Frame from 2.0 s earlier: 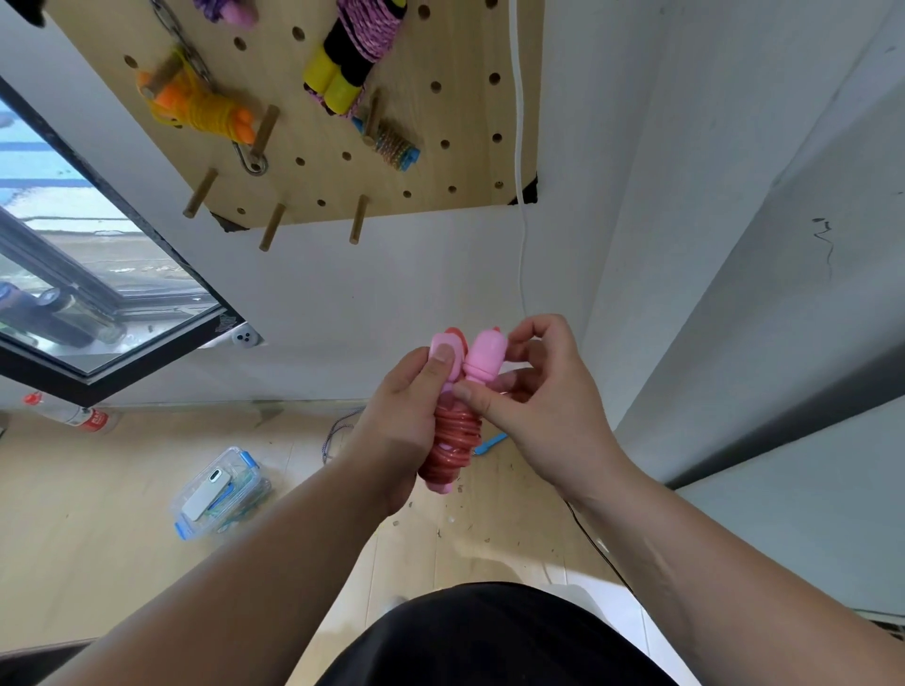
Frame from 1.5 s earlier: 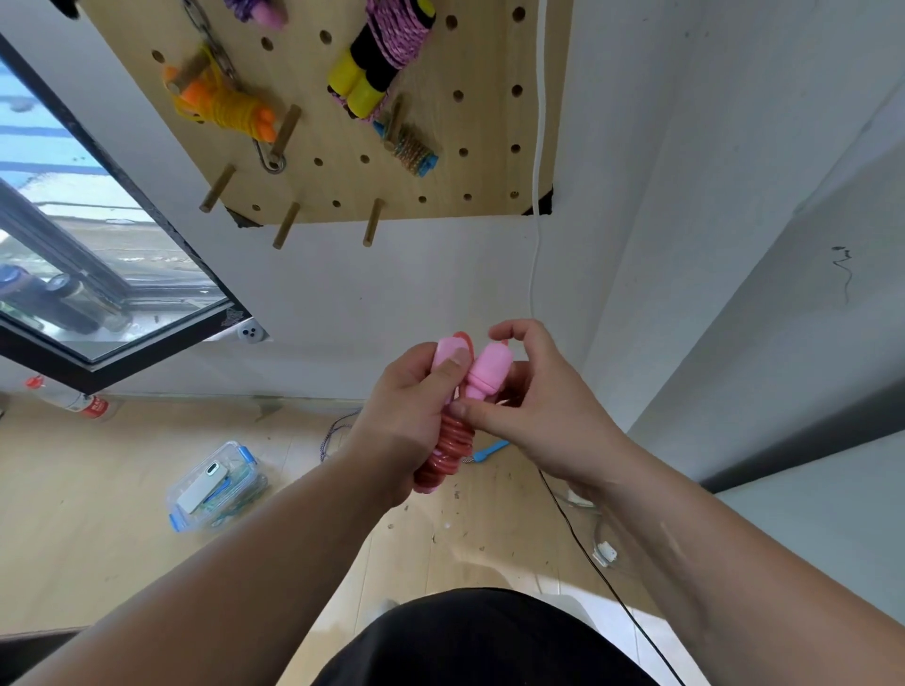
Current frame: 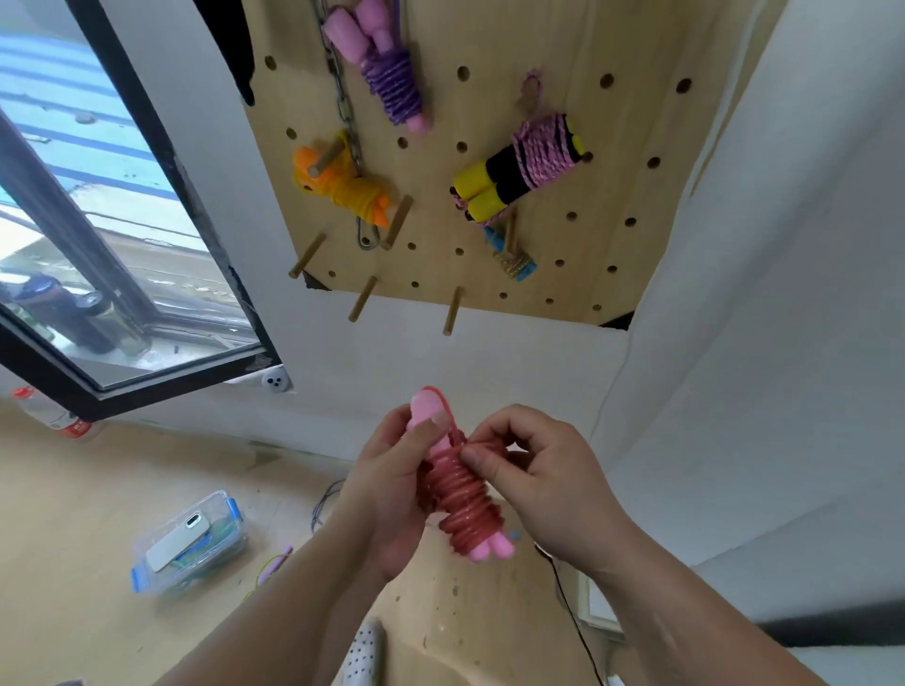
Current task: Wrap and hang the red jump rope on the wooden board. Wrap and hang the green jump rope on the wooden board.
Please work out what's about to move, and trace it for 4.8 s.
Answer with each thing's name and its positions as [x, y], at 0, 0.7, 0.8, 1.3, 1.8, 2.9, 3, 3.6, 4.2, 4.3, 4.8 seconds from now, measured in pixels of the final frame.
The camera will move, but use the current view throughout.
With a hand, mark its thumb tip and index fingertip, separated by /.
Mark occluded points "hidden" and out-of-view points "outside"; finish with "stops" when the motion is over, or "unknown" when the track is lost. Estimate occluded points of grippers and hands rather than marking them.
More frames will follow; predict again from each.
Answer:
red jump rope with pink handles: [455, 478] [339, 373] [328, 362] [305, 328] [312, 304] [323, 269] stops
left hand: [453, 419]/[448, 417] [304, 327]/[315, 335] [301, 325]/[300, 328] [276, 292]/[277, 298] [290, 274]/[291, 282] [301, 242]/[300, 246] [302, 238]/[302, 242] [290, 257]/[277, 236] [264, 426]/[251, 412] [259, 478]/[247, 466] [172, 624]/[162, 623]
right hand: [466, 447]/[474, 454] [311, 321]/[313, 323] [299, 313]/[302, 315] [291, 286]/[289, 292] [306, 269]/[304, 271] [314, 288]/[325, 245] [313, 286]/[326, 240] [311, 301]/[327, 257] [342, 422]/[353, 390] [334, 466]/[344, 435] [276, 579]/[294, 559]

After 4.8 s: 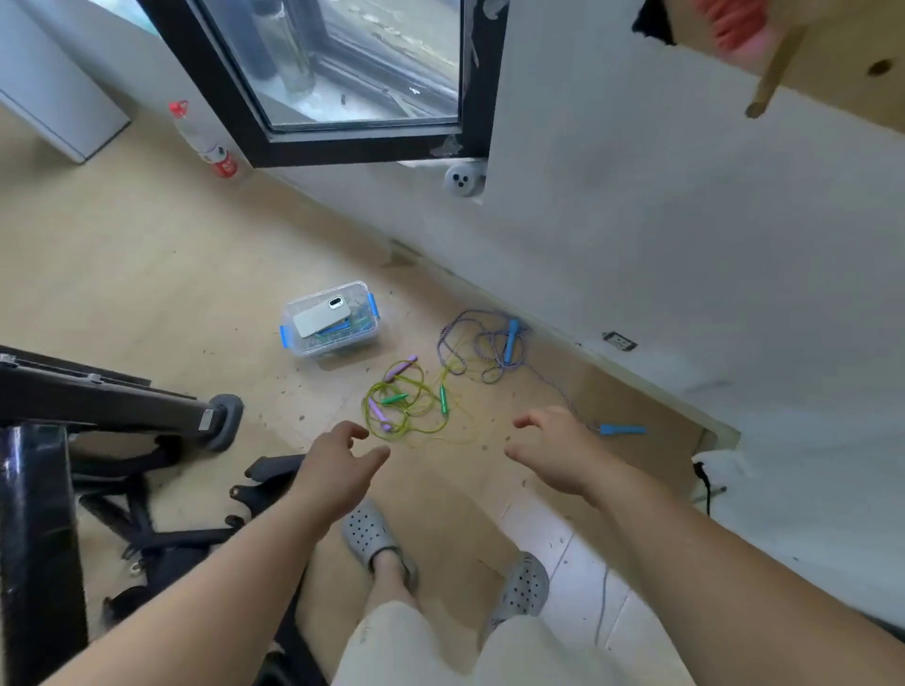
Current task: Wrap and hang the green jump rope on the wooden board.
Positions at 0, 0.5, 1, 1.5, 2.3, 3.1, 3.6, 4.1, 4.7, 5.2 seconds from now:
green jump rope with green handles: [426, 400] [426, 400] [427, 398] [425, 397] [506, 361] outside outside outside outside hidden
left hand: [385, 444]/[368, 433] [384, 387]/[373, 381] [407, 407]/[405, 399] [408, 397]/[408, 397] [393, 315]/[410, 246] outside outside outside outside unknown
right hand: [504, 444]/[513, 422] [432, 387]/[438, 381] [432, 397]/[436, 390] [432, 389]/[434, 388] [616, 386]/[621, 322] outside outside unknown

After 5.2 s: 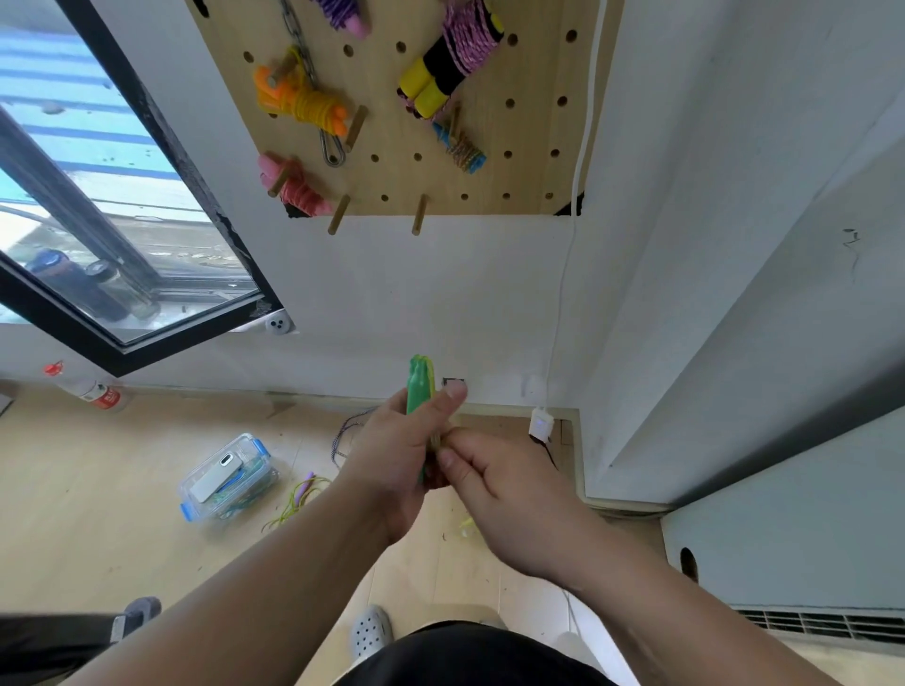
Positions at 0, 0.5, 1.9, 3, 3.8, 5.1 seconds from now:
green jump rope with green handles: [421, 400] [419, 424] [476, 437] [476, 445] [450, 433] [463, 458]
left hand: [469, 390]/[457, 403] [431, 382]/[470, 407] [499, 473]/[467, 430] [477, 477]/[454, 438] [467, 460]/[429, 439] [479, 489]/[448, 457]
right hand: [441, 448]/[434, 478] [457, 434]/[450, 421] [498, 410]/[492, 415] [526, 452]/[529, 470] [496, 438]/[468, 433] [484, 438]/[488, 453]

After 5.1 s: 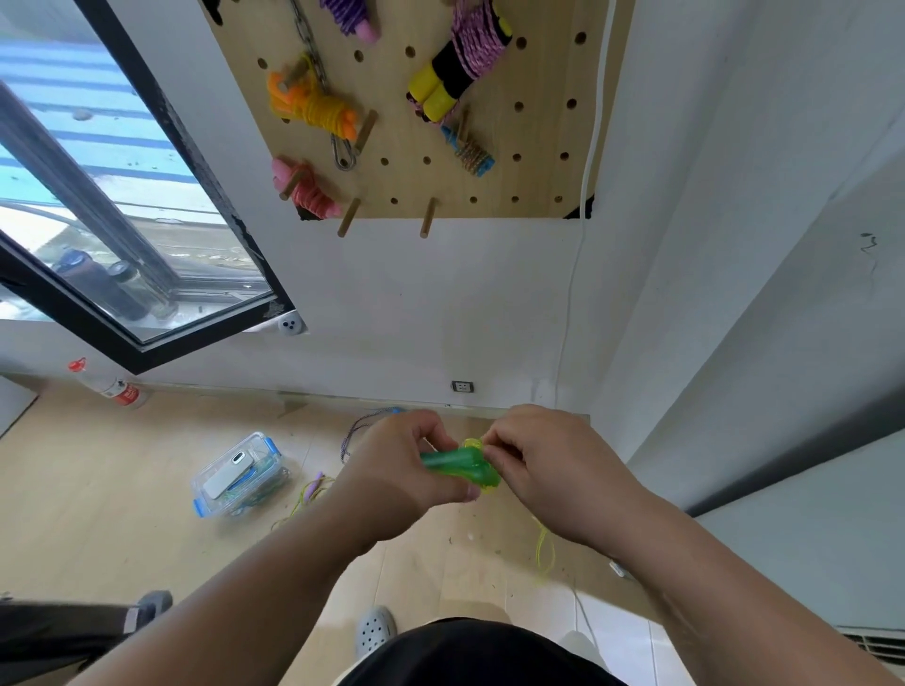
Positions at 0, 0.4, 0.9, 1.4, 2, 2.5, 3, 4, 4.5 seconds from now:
green jump rope with green handles: [461, 463] [446, 409] [473, 480] [464, 458] [468, 412] [492, 524] [458, 451] [460, 397] [506, 518]
left hand: [477, 494]/[446, 461] [453, 425]/[413, 416] [466, 520]/[447, 466] [476, 487]/[446, 454] [481, 426]/[446, 416] [487, 559]/[474, 513] [484, 475]/[447, 455] [453, 397]/[437, 411] [497, 531]/[482, 499]
right hand: [483, 443]/[487, 459] [496, 441]/[475, 434] [491, 468]/[484, 489] [480, 435]/[479, 451] [499, 442]/[501, 450] [498, 488]/[503, 491] [480, 436]/[465, 441] [509, 441]/[506, 441] [505, 469]/[515, 470]

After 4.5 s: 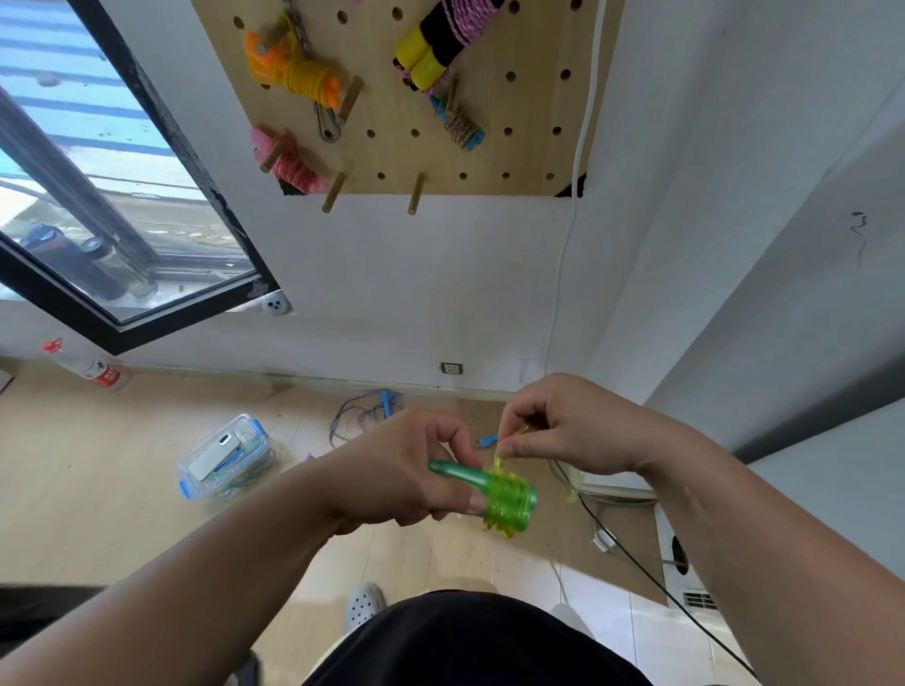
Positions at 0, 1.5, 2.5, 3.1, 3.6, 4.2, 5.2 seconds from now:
green jump rope with green handles: [493, 495] [467, 388] [471, 487] [468, 392] [491, 499] [452, 404] [494, 504]
left hand: [484, 508]/[469, 476] [459, 395]/[428, 392] [459, 484]/[455, 475] [451, 405]/[424, 392] [473, 495]/[468, 477] [441, 405]/[415, 408] [481, 496]/[468, 479]
right hand: [492, 447]/[503, 448] [490, 426]/[487, 429] [460, 443]/[466, 444] [505, 417]/[512, 433] [493, 438]/[503, 441] [468, 424]/[472, 434] [492, 467]/[496, 468]

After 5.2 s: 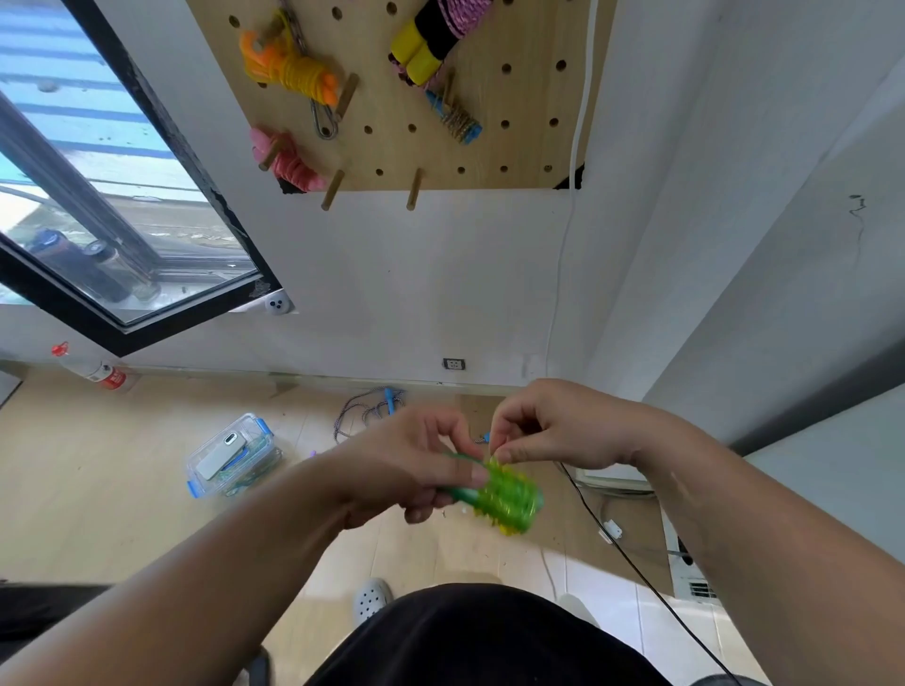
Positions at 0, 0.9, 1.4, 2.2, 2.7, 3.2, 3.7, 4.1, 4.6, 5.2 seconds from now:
green jump rope with green handles: [496, 492] [482, 393] [499, 361] [504, 376] [497, 485] [448, 448] [449, 470] [448, 460] [452, 451] [455, 457]
left hand: [483, 484]/[470, 468] [483, 394]/[468, 390] [473, 367]/[448, 375] [467, 368]/[451, 380] [489, 459]/[469, 449] [464, 387]/[470, 398] [467, 405]/[500, 433] [469, 396]/[502, 409] [472, 386]/[486, 405] [471, 391]/[480, 393]
right hand: [494, 456]/[497, 456] [503, 391]/[493, 385] [511, 389]/[495, 368] [490, 417]/[495, 408] [478, 427]/[480, 414] [471, 424]/[467, 418] [469, 437]/[502, 419] [473, 429]/[492, 408] [475, 418]/[480, 387] [472, 398]/[484, 399]

